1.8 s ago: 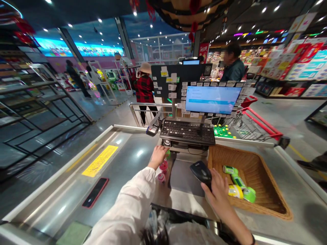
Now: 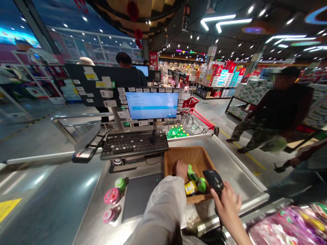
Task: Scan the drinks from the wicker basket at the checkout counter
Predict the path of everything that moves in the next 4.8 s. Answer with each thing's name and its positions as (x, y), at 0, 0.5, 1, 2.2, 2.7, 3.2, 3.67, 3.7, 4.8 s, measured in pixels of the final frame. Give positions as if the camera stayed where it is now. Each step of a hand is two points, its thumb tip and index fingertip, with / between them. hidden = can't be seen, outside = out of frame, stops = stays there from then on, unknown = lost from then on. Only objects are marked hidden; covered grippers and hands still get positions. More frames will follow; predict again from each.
black handheld barcode scanner: (214, 181) (199, 178) (156, 195) (156, 199) (160, 198) (177, 187) (219, 182) (220, 182) (173, 185)
small green bottle: (189, 169) (182, 165) (144, 180) (131, 193) (130, 193) (129, 190) stops
yellow bottle: (190, 188) (190, 188) (190, 188) (190, 188) (190, 188) (190, 188) (190, 188) (190, 188) (155, 169)
left hand: (190, 167)/(188, 164) (178, 172)/(178, 161) (142, 190)/(139, 178) (132, 198)/(128, 188) (129, 197)/(129, 188) (154, 185)/(152, 171) (195, 191)/(193, 180) (195, 192)/(193, 181) (154, 178)/(151, 166)
right hand: (213, 192)/(216, 182) (199, 191)/(201, 178) (160, 211)/(163, 190) (159, 216)/(162, 195) (162, 214)/(165, 193) (179, 200)/(182, 185) (220, 192)/(221, 184) (220, 193)/(221, 184) (176, 199)/(178, 181)

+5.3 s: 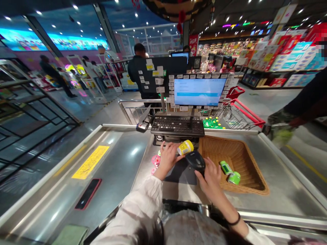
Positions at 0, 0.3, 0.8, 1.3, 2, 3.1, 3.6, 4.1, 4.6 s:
black handheld barcode scanner: (195, 161) (197, 161) (195, 163) (192, 165) (193, 165) (253, 171) (237, 163) (195, 162) (192, 163)
small green bottle: (226, 168) (226, 168) (226, 168) (226, 168) (226, 168) (225, 167) (216, 150) (183, 153) (180, 154)
yellow bottle: (185, 148) (186, 148) (175, 155) (165, 166) (167, 167) (168, 164) stops
left hand: (183, 154)/(180, 145) (183, 155)/(181, 145) (176, 160)/(173, 149) (169, 168)/(165, 162) (169, 173)/(164, 160) (223, 165)/(225, 162) (216, 155)/(213, 146) (183, 158)/(180, 149) (180, 161)/(176, 151)
right hand: (197, 171)/(200, 160) (199, 171)/(201, 160) (197, 173)/(200, 162) (193, 175)/(195, 165) (194, 176)/(197, 165) (252, 180)/(255, 176) (237, 174)/(241, 167) (197, 172)/(199, 161) (193, 173)/(196, 162)

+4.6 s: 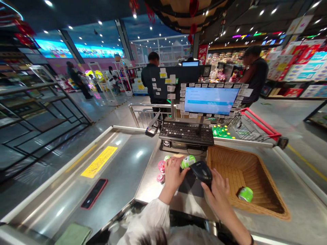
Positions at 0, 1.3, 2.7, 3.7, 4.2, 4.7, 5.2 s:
black handheld barcode scanner: (201, 172) (203, 172) (288, 198) (226, 177) (209, 174) stops
small green bottle: (188, 162) hidden (175, 156) stops
wide green bottle with dark label: (246, 195) (246, 195) hidden (207, 157) (196, 158) (191, 158) (182, 157)
left hand: (188, 169)/(185, 159) (177, 161)/(175, 154) unknown
right hand: (203, 184)/(206, 172) (205, 184)/(208, 173) (288, 209)/(290, 204) (229, 190)/(231, 177) (212, 187)/(213, 173) stops

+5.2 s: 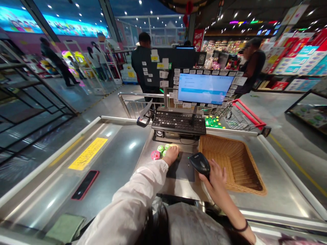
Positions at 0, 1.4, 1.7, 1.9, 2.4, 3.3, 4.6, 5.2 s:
black handheld barcode scanner: (199, 163) (268, 170) (267, 168) (266, 167) (247, 162) (198, 160) (193, 160) (194, 159)
small blue snack packet: hidden hidden hidden (220, 175) (213, 149) (186, 151) (177, 160) (178, 169)
left hand: (177, 153)/(178, 151) (229, 180)/(236, 185) (237, 182)/(235, 180) (227, 179)/(226, 174) (211, 148)/(210, 146) (186, 155)/(186, 148) (180, 163)/(176, 155) (177, 173)/(177, 165)
right hand: (202, 174)/(204, 162) (266, 175)/(266, 176) (266, 173)/(265, 174) (264, 173)/(263, 173) (247, 171)/(248, 164) (199, 170)/(201, 160) (194, 170)/(197, 159) (195, 169)/(198, 160)

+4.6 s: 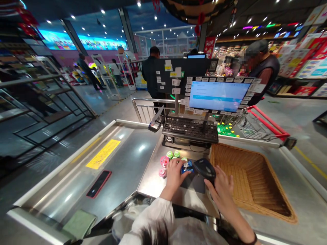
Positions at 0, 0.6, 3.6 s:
small blue snack packet: (187, 167) (188, 177) hidden
left hand: (191, 171)/(186, 162) (187, 181)/(187, 172) (188, 172)/(195, 164)
right hand: (206, 180)/(209, 168) (206, 179)/(209, 169) (195, 168)/(200, 165)

